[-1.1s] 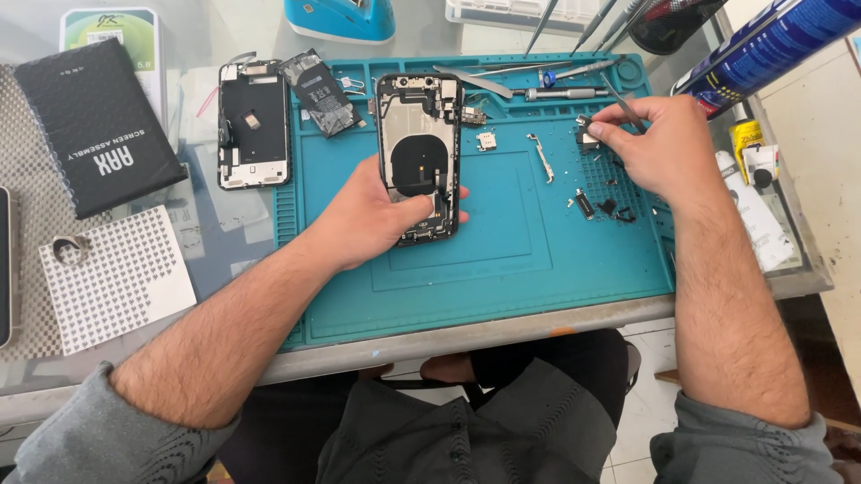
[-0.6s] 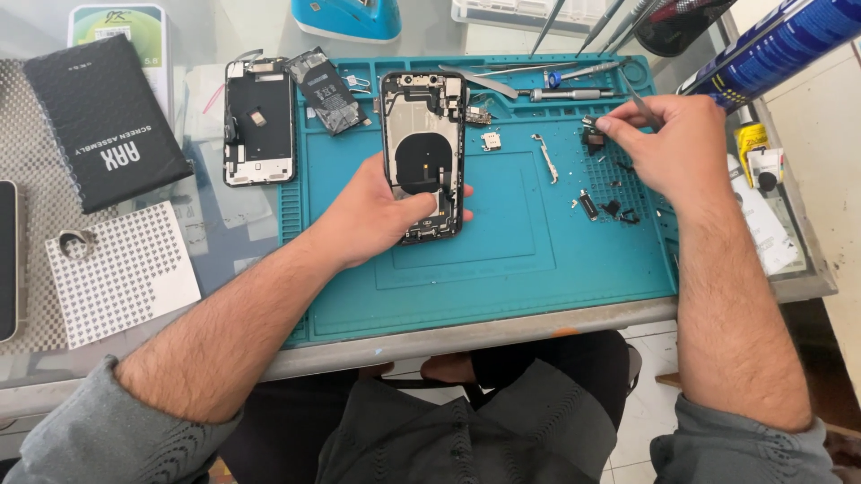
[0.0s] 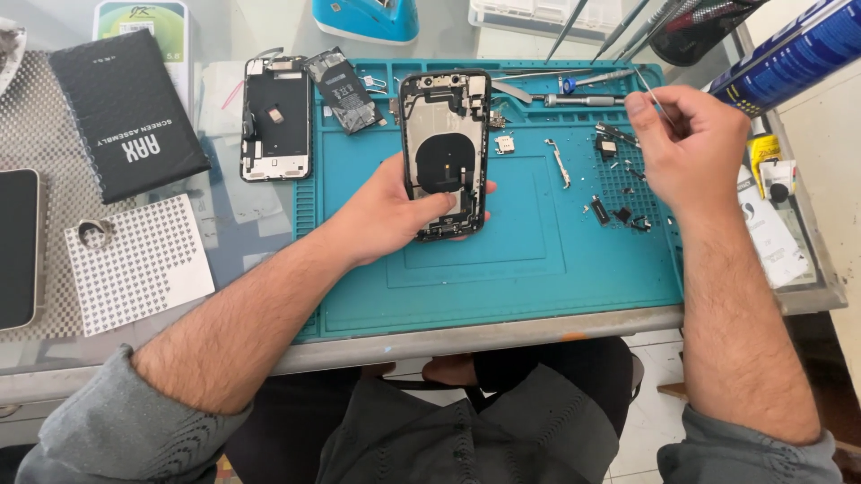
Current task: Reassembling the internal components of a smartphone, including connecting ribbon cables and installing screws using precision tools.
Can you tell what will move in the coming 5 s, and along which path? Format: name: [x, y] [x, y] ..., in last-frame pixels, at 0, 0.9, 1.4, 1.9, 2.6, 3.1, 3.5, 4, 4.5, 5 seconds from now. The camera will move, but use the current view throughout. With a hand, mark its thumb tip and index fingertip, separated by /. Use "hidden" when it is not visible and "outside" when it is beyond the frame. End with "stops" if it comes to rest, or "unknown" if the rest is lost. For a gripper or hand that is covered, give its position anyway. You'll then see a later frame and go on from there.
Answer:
open smartphone housing: [445, 156] [450, 154] [460, 158] [458, 172] [466, 177] stops
metal tweezers: [659, 106] [588, 119] [579, 89] [568, 96] [693, 59] [762, 51] [716, 95] [674, 136] [672, 236] [661, 238]
left hand: [466, 192]/[482, 171] [466, 193]/[481, 167] [466, 198]/[478, 175] [455, 192]/[465, 183] [460, 199]/[471, 187] [461, 205]/[460, 205] [460, 203]/[460, 204] [462, 203]/[464, 201] [460, 204]/[461, 203] [459, 200]/[472, 183]
right hand: [631, 95]/[633, 110] [582, 111]/[570, 110] [588, 102]/[572, 98] [584, 105]/[566, 101] [687, 64]/[681, 42] [753, 47]/[750, 30] [633, 87]/[615, 84] [679, 137]/[669, 123] [665, 218]/[664, 211] [607, 111]/[598, 93]

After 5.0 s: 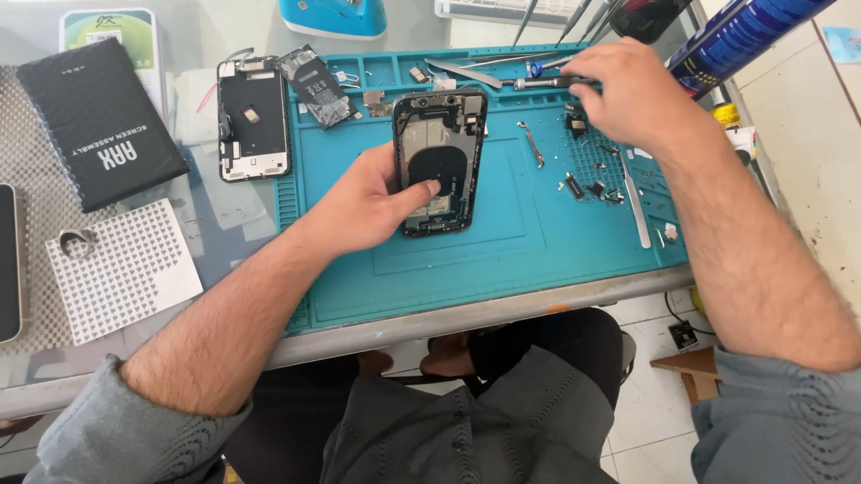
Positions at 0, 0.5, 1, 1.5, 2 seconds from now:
silver precision screwdriver: [550, 83] [546, 84] [598, 41] [469, 136] [434, 144]
left hand: [436, 182]/[448, 165] [435, 182]/[445, 167] [434, 175]/[446, 142] [440, 173]/[451, 150] [436, 177]/[451, 148]
right hand: [574, 89]/[565, 73] [570, 88]/[565, 83] [604, 62]/[636, 13] [492, 183]/[542, 109] [460, 196]/[488, 139]

